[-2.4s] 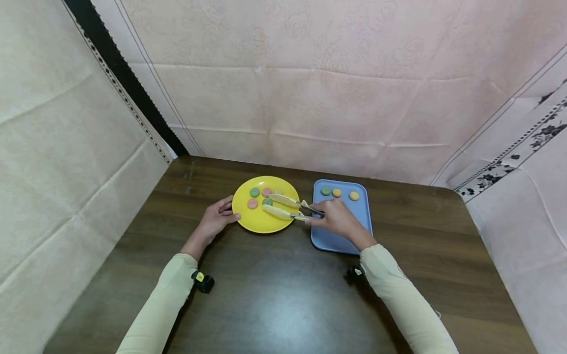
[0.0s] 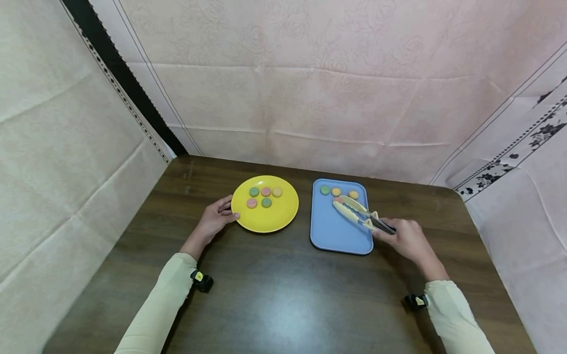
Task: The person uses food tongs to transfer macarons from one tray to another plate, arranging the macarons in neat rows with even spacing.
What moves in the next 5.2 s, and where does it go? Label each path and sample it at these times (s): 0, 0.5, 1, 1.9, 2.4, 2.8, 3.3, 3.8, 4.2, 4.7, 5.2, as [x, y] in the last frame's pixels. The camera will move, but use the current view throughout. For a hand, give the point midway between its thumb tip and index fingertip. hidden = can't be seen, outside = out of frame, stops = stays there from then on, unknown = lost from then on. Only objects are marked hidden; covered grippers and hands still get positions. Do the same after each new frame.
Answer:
cream-tipped food tongs: [365, 216] [357, 207] [329, 200] [305, 209] [314, 206] [347, 195] [380, 201] [381, 207] stops
pink macaron: [338, 201] [327, 191] [298, 186] [280, 201] stops
right hand: [374, 226] [366, 217] [339, 209] [315, 216] [323, 213] [358, 205] [388, 211] stops

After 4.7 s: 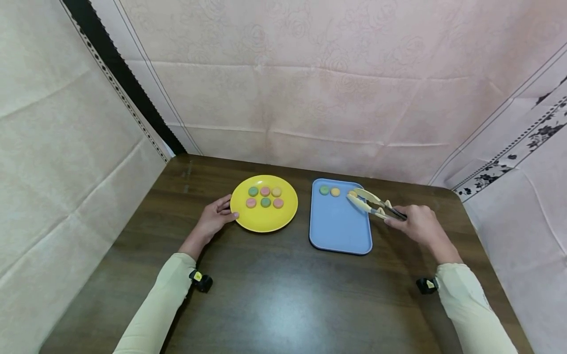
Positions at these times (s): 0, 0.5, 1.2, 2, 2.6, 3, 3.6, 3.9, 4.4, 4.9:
cream-tipped food tongs: [378, 206] [378, 207] [349, 193] [286, 211] [279, 221] [299, 205] [362, 195] [362, 201] stops
yellow macaron: [353, 194] [352, 193] [316, 176] [255, 202] [250, 215] stops
right hand: [387, 214] [387, 214] [358, 202] [296, 218] [288, 225] [310, 214] [370, 205] [371, 210] stops

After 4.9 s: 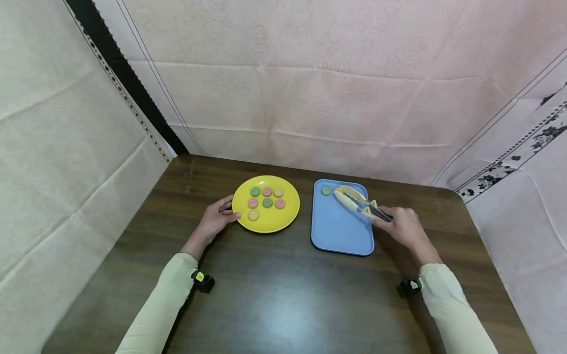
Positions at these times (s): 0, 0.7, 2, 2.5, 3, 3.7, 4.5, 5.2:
cream-tipped food tongs: [363, 206] [342, 202] [295, 221] [319, 201] [352, 198] [350, 204] [350, 199] [318, 217]
yellow macaron: [339, 191] [312, 185] [266, 214] stops
green macaron: [326, 191] [326, 191] [326, 191] [326, 191] [326, 191] [326, 191] [324, 184] [288, 205]
right hand: [372, 214] [353, 211] [306, 228] [331, 211] [362, 207] [360, 211] [360, 209] [328, 224]

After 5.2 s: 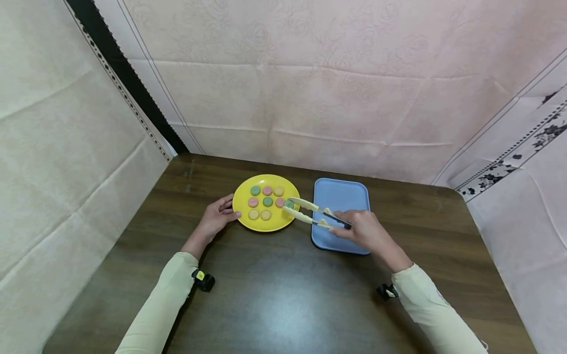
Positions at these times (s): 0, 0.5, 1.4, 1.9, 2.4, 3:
cream-tipped food tongs: [319, 216] [311, 220] [311, 219] [350, 204] [406, 204] [413, 215]
green macaron: [289, 204] [282, 210] stops
right hand: [329, 223] [322, 226] [322, 225] [359, 216] [410, 217] [416, 227]

